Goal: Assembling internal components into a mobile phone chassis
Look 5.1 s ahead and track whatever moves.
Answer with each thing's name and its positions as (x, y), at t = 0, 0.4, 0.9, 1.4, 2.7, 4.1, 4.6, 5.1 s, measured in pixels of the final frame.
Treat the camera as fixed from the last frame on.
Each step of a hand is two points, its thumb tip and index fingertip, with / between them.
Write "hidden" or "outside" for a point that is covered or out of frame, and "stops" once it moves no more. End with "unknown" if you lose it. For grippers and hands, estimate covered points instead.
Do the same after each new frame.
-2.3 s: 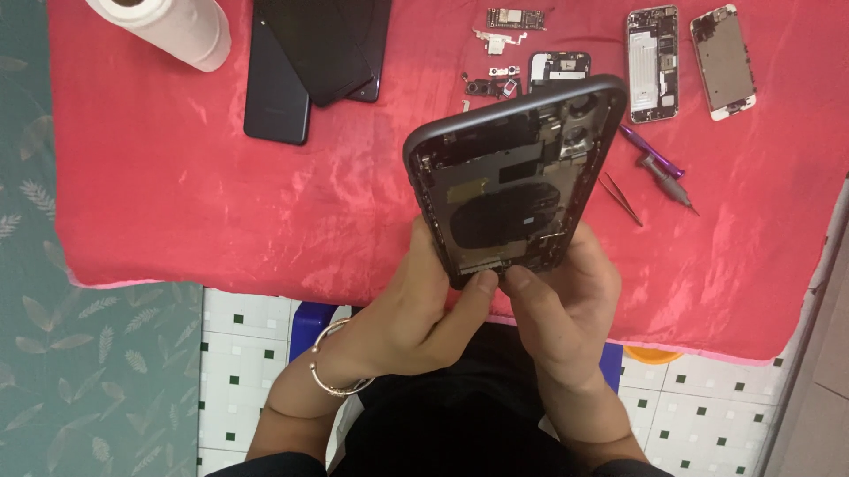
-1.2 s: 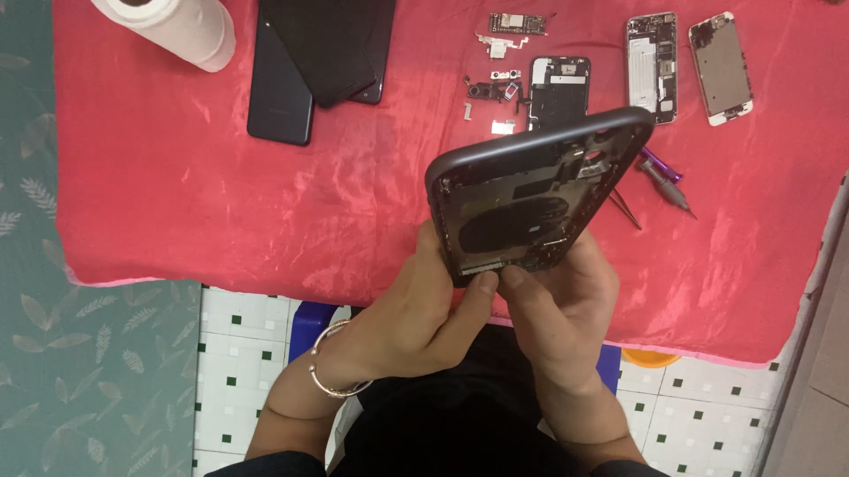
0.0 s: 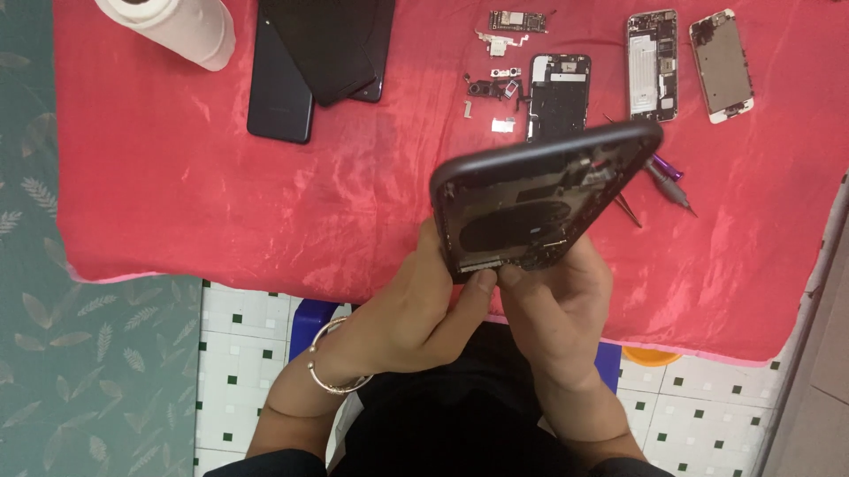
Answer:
open black phone chassis: (528, 208) (531, 208) (531, 206) (527, 195) (541, 201) (521, 172) (520, 175) (526, 184)
left hand: (483, 277)/(481, 234) (479, 281)/(474, 251) (479, 278)/(474, 242) (480, 275)/(475, 240) (492, 297)/(491, 240) (479, 250)/(494, 187) (472, 246)/(497, 179) (478, 264)/(500, 185)
right hand: (505, 266)/(512, 230) (504, 269)/(508, 239) (504, 271)/(508, 241) (503, 269)/(507, 238) (508, 276)/(515, 251) (519, 249)/(506, 234) (525, 248)/(506, 239) (527, 261)/(516, 260)

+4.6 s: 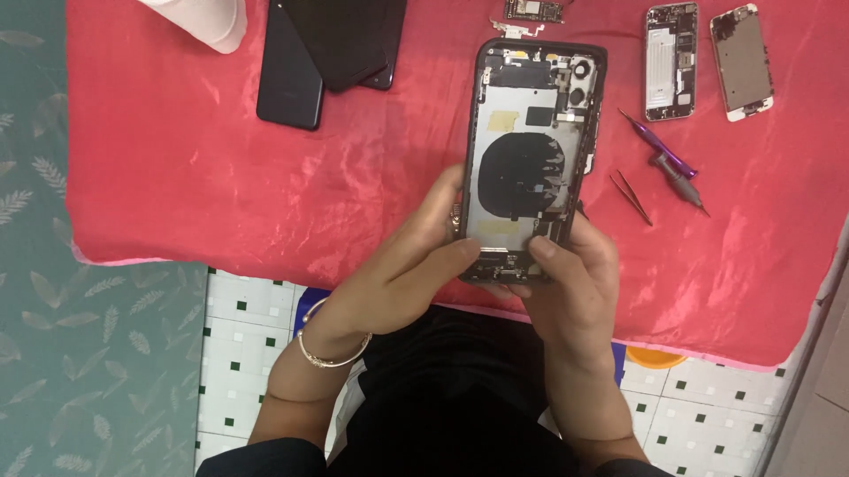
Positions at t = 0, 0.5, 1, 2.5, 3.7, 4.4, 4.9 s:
open black phone chassis: (533, 164) (538, 173) (541, 187) (550, 183) (561, 194) (554, 189) (543, 171)
left hand: (482, 235)/(509, 168) (487, 254)/(512, 173) (480, 267)/(502, 197) (488, 255)/(511, 188) (487, 273)/(521, 194) (487, 270)/(518, 186) (482, 223)/(508, 165)
right hand: (535, 240)/(516, 231) (536, 253)/(525, 252) (532, 260)/(522, 267) (514, 264)/(522, 239) (511, 266)/(527, 222) (507, 264)/(531, 215) (512, 250)/(524, 195)

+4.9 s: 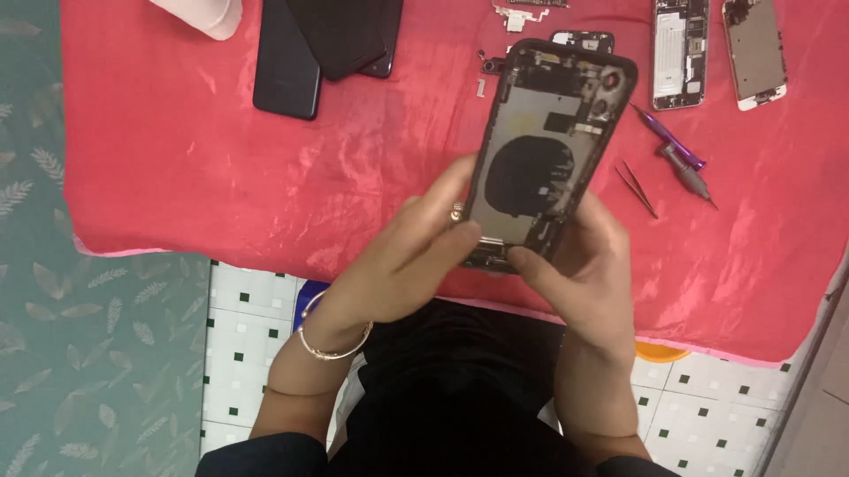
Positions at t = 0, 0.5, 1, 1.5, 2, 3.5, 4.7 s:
open black phone chassis: (544, 162) (529, 156) (524, 152) (469, 136) (429, 131) (461, 152) (474, 153)
small black and silver speaker module: hidden hidden hidden hidden (540, 198) (475, 226) (481, 230)
left hand: (480, 216)/(508, 156) (466, 208)/(503, 149) (480, 229)/(494, 148) (448, 186)/(444, 129) (441, 180)/(440, 122) (440, 216)/(442, 155) (454, 221)/(456, 156)
right hand: (511, 244)/(525, 187) (495, 237)/(519, 168) (494, 232)/(509, 171) (543, 200)/(532, 174) (534, 213)/(546, 186) (472, 239)/(479, 206) (490, 222)/(490, 222)

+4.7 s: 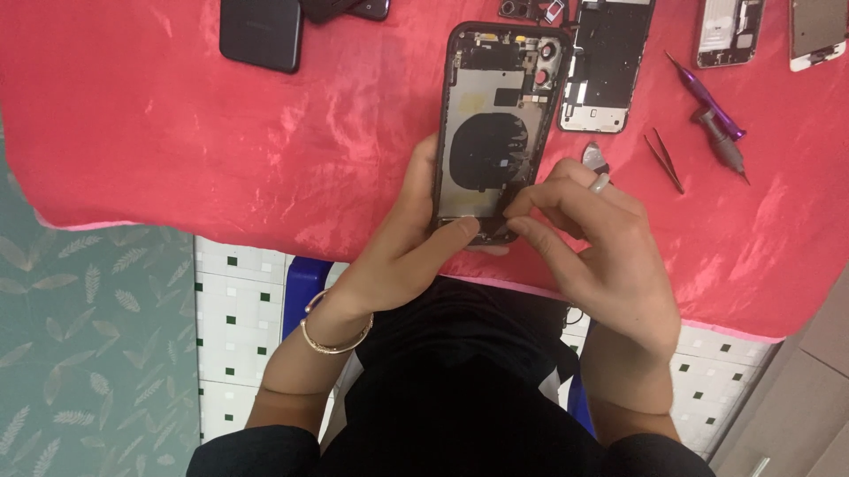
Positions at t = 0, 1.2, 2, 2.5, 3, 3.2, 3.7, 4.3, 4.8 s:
small black and silver speaker module: (501, 228) (493, 228) (496, 238) (497, 249) (493, 246) (493, 242) (495, 239) (497, 237) (498, 230)
left hand: (472, 219)/(475, 138) (469, 213)/(473, 136) (486, 224)/(467, 144) (487, 235)/(467, 146) (480, 235)/(462, 139) (457, 221)/(463, 133) (462, 217)/(465, 130) (458, 222)/(466, 131) (453, 218)/(459, 122)
right hand: (512, 218)/(512, 218) (501, 216)/(499, 214) (530, 226)/(543, 219) (513, 239)/(545, 218) (506, 238)/(551, 175) (505, 237)/(546, 149) (517, 228)/(566, 165) (495, 237)/(503, 225) (496, 230)/(502, 221)

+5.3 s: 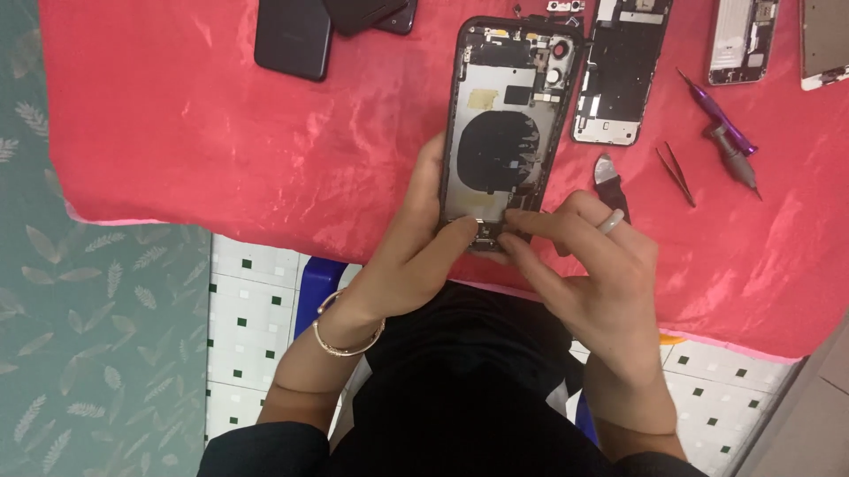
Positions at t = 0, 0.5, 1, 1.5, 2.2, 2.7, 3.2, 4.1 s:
right hand: (508, 232)/(514, 219) (509, 230)/(515, 218) (510, 228)/(519, 219) (510, 230)/(517, 217) (506, 228)/(511, 215) (513, 221)/(514, 209) (510, 224)/(512, 210) (540, 233)/(540, 224)

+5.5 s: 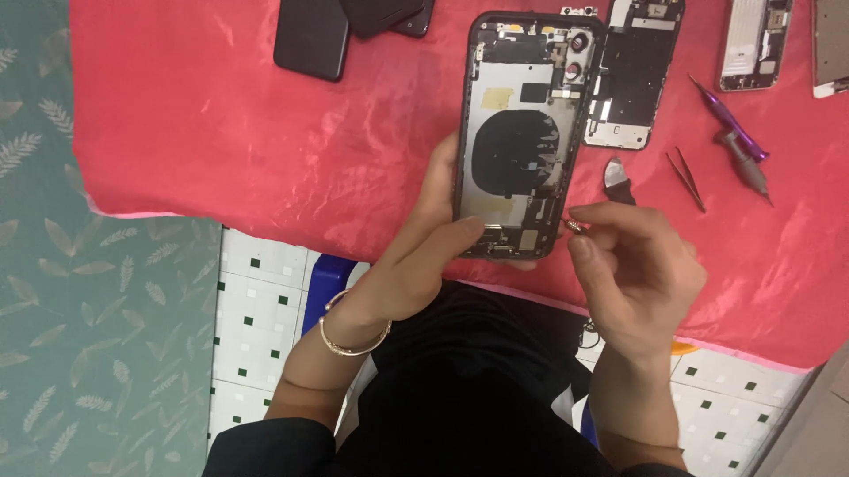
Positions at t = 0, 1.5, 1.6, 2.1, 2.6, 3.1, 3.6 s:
open black phone chassis: (525, 138) (512, 133) (513, 133) (514, 132) (512, 133) (509, 132) (489, 122)
small black and silver speaker module: (528, 240) (515, 233) (516, 233) (515, 233) (514, 233) (512, 231) (494, 210)
left hand: (482, 217)/(487, 123) (472, 204)/(477, 123) (470, 205)/(476, 121) (459, 189)/(483, 124) (480, 217)/(482, 122) (476, 212)/(475, 120) (456, 185)/(461, 116)
right hand: (572, 232)/(580, 215) (540, 236)/(547, 221) (540, 237)/(547, 222) (541, 240)/(546, 222) (540, 240)/(543, 222) (533, 237)/(539, 217) (524, 208)/(526, 191)

